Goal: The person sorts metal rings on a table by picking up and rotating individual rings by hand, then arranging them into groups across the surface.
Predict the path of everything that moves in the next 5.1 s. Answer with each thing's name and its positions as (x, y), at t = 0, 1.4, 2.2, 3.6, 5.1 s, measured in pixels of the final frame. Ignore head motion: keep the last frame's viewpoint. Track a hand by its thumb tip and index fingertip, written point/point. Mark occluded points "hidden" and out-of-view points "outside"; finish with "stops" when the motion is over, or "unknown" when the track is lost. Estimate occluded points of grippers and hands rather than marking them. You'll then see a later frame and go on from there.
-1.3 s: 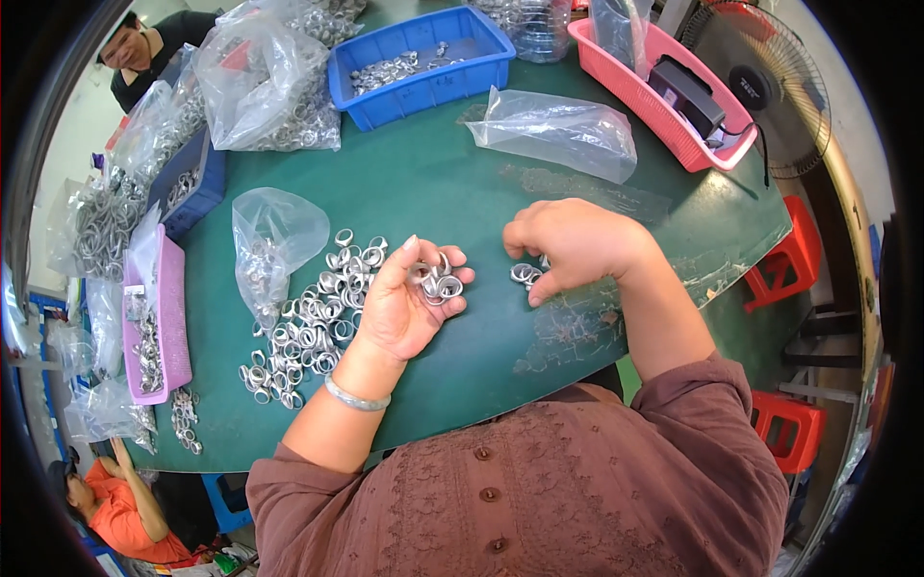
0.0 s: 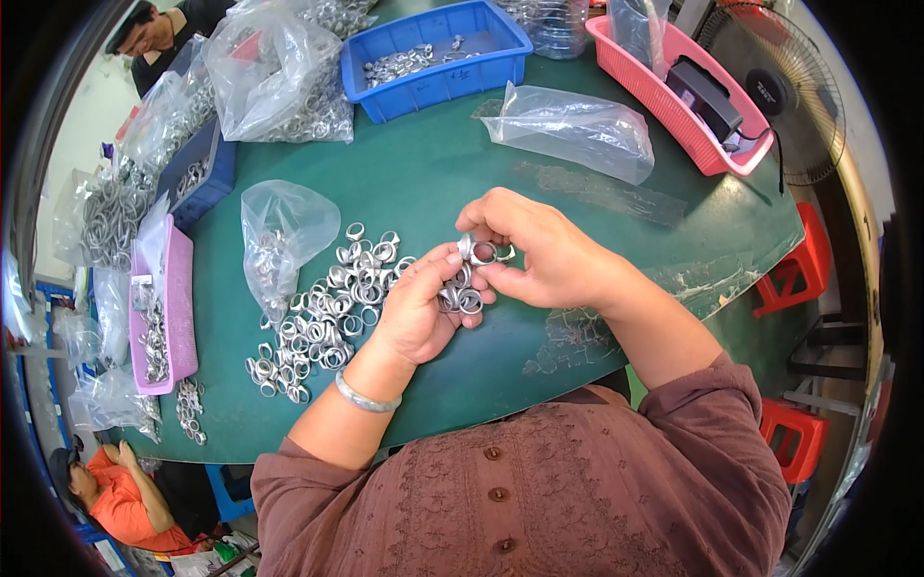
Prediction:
handful of silver rings: (461, 290) (445, 278) (458, 288) (457, 297) hidden
silver ring: hidden (504, 254) (470, 238) (513, 240) hidden
left hand: (452, 252)/(483, 249) (416, 244)/(448, 234) (457, 246)/(469, 246) (461, 257)/(471, 254) (463, 262)/(463, 246)
right hand: (489, 274)/(470, 231) (515, 261)/(509, 247) (478, 255)/(468, 211) (518, 246)/(513, 233) (501, 215)/(494, 210)

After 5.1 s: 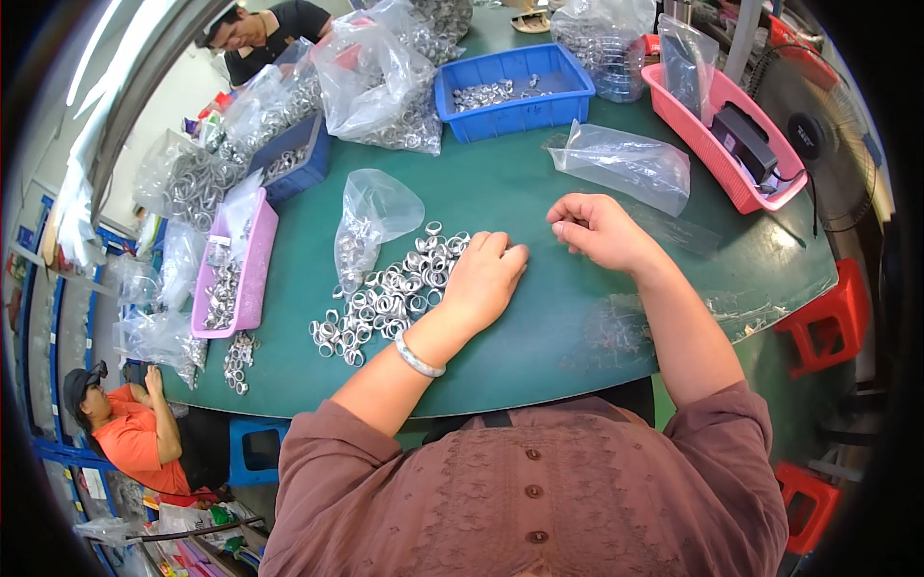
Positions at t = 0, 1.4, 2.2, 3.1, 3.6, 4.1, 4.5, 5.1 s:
clear plastic bag with small metal parts: (370, 224) (310, 179) (329, 188) stops
small group of silver rings: hidden hidden hidden (539, 270) (544, 270) (545, 271) (559, 274) (559, 272)
left hand: (520, 268)/(522, 254) (284, 167)/(284, 163) (422, 329)/(421, 287) (480, 319)/(481, 297) (501, 309)/(498, 265) (484, 303)/(477, 283) (482, 304)/(477, 282) (475, 298)/(470, 274)
right hand: (556, 230)/(551, 226) (620, 243)/(611, 209) (450, 312)/(423, 278) (558, 289)/(540, 262) (560, 286)/(543, 253) (587, 277)/(566, 250) (581, 284)/(568, 262) (560, 285)/(551, 264)

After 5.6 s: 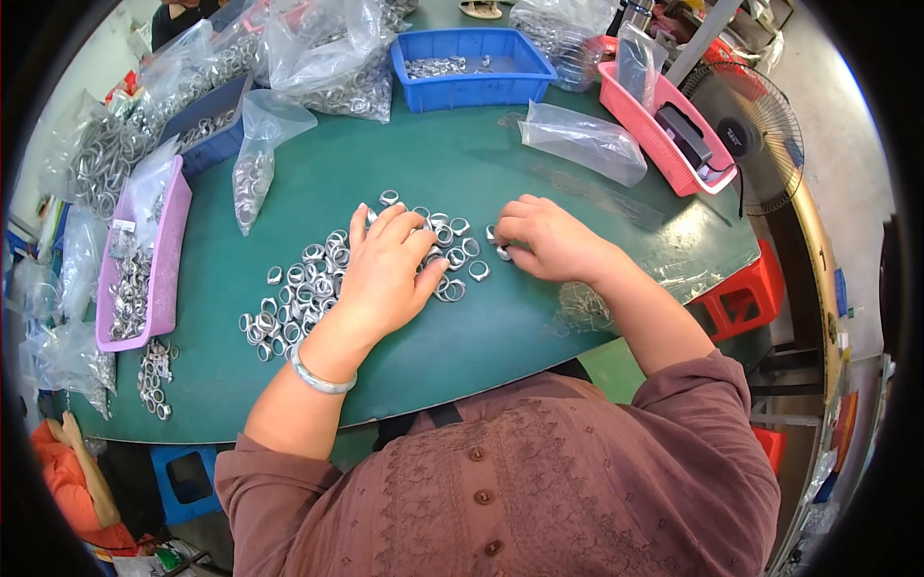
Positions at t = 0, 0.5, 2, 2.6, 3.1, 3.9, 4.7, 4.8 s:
small group of silver rings: (502, 245) hidden hidden (522, 257) stops
left hand: (438, 265)/(431, 239) (430, 255)/(422, 233) (423, 250)/(414, 225) (422, 248)/(414, 224) unknown
right hand: (513, 253)/(500, 241) (528, 250)/(514, 233) (511, 260)/(512, 249) (472, 293)/(477, 276) (500, 279)/(491, 237) (464, 244)/(460, 237) (503, 221)/(498, 215) (496, 221)/(490, 212)

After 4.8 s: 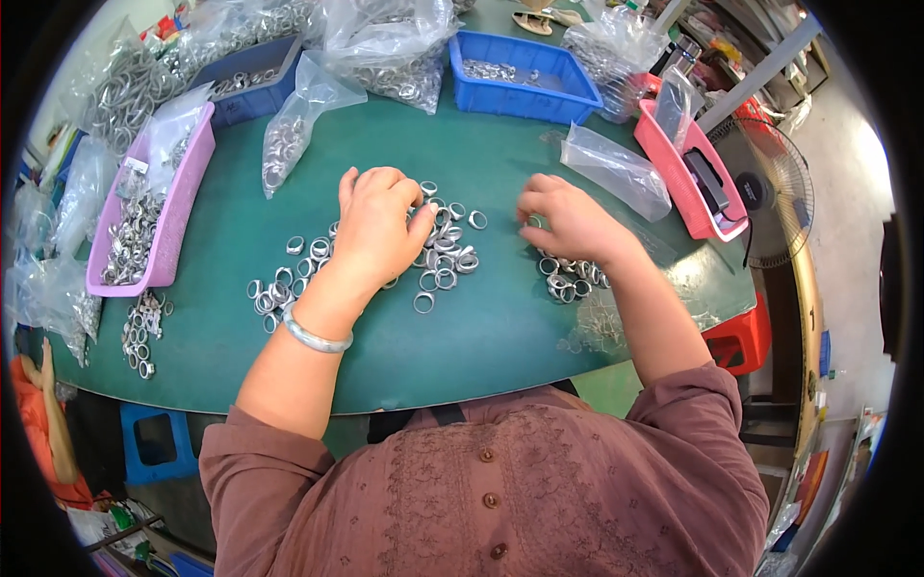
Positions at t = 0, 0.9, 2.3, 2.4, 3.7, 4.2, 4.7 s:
small group of silver rings: (572, 273) (572, 273) (572, 273) (572, 273) (591, 241) (584, 238) (584, 238)
left hand: (428, 208)/(415, 204) (429, 208)/(417, 200) (432, 212)/(420, 203) (431, 212)/(420, 203) (413, 235)/(407, 223) (333, 335)/(317, 292) (322, 318)/(300, 277)
right hand: (528, 232)/(524, 222) (486, 223)/(479, 214) (515, 257)/(506, 237) (510, 259)/(499, 237) (574, 233)/(572, 193) (591, 255)/(595, 207) (612, 285)/(629, 247)

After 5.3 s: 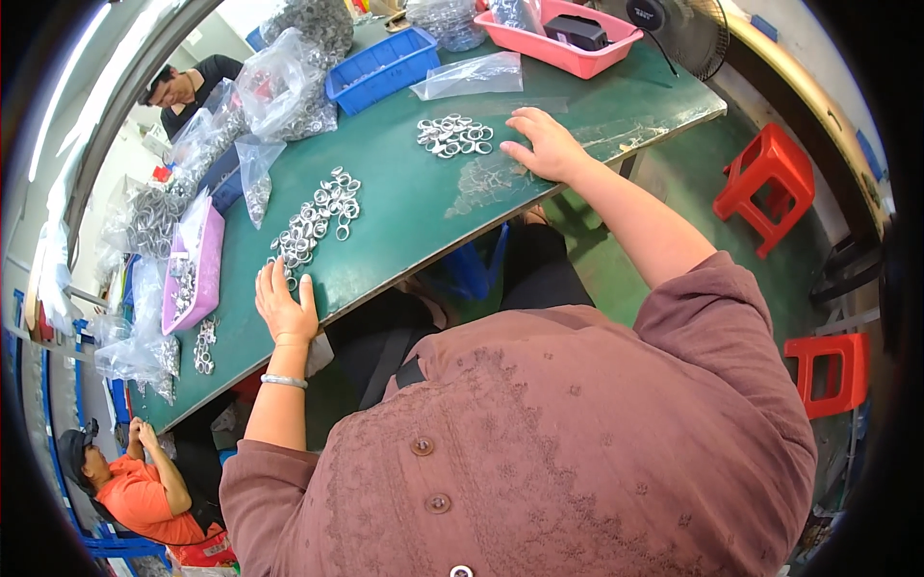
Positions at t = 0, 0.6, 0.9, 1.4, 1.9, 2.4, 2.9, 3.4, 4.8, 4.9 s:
left hand: (303, 277)/(278, 256) (319, 283)/(290, 260) (327, 288)/(296, 263) (339, 291)/(310, 258) (349, 296)/(332, 262) (336, 294)/(316, 260) (311, 277)/(287, 251) (272, 271)/(267, 262) (278, 240)/(284, 236) (276, 239)/(283, 234)
right hand: (501, 147)/(507, 122) (515, 157)/(519, 121) (529, 161)/(525, 123) (395, 231)/(356, 190) (343, 265)/(313, 239) (350, 272)/(316, 248) (329, 274)/(300, 244) (326, 262)/(311, 238) (286, 220)/(284, 228) (286, 220)/(285, 229)

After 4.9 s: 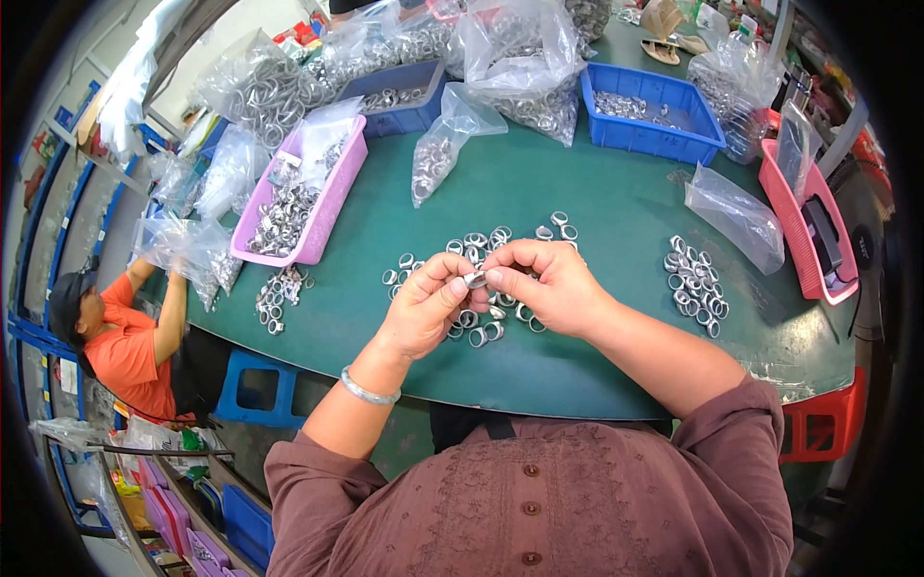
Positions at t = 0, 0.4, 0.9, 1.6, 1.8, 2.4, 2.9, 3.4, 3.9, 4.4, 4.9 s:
silver ring: (475, 280) (483, 275) (483, 277) (484, 279) (459, 257) hidden hidden hidden hidden hidden hidden
silver ring: hidden hidden hidden hidden hidden hidden hidden hidden (673, 242) (664, 243) (636, 237)
left hand: (459, 278)/(469, 274) (466, 269)/(478, 269) (467, 268)/(483, 263) (469, 275)/(483, 258) (457, 263)/(454, 254) (433, 244)/(436, 222) (643, 294)/(668, 263) (641, 289)/(654, 269) (651, 287)/(659, 273) (654, 247)/(662, 238) (628, 249)/(632, 228)
right hand: (490, 273)/(480, 280) (496, 272)/(487, 274) (494, 279)/(487, 279) (499, 289)/(491, 278) (533, 284)/(522, 264) (667, 254)/(654, 217) (696, 325)/(690, 292) (694, 306)/(690, 287) (690, 300)/(688, 274) (702, 281)/(699, 259) (718, 271)/(710, 257)

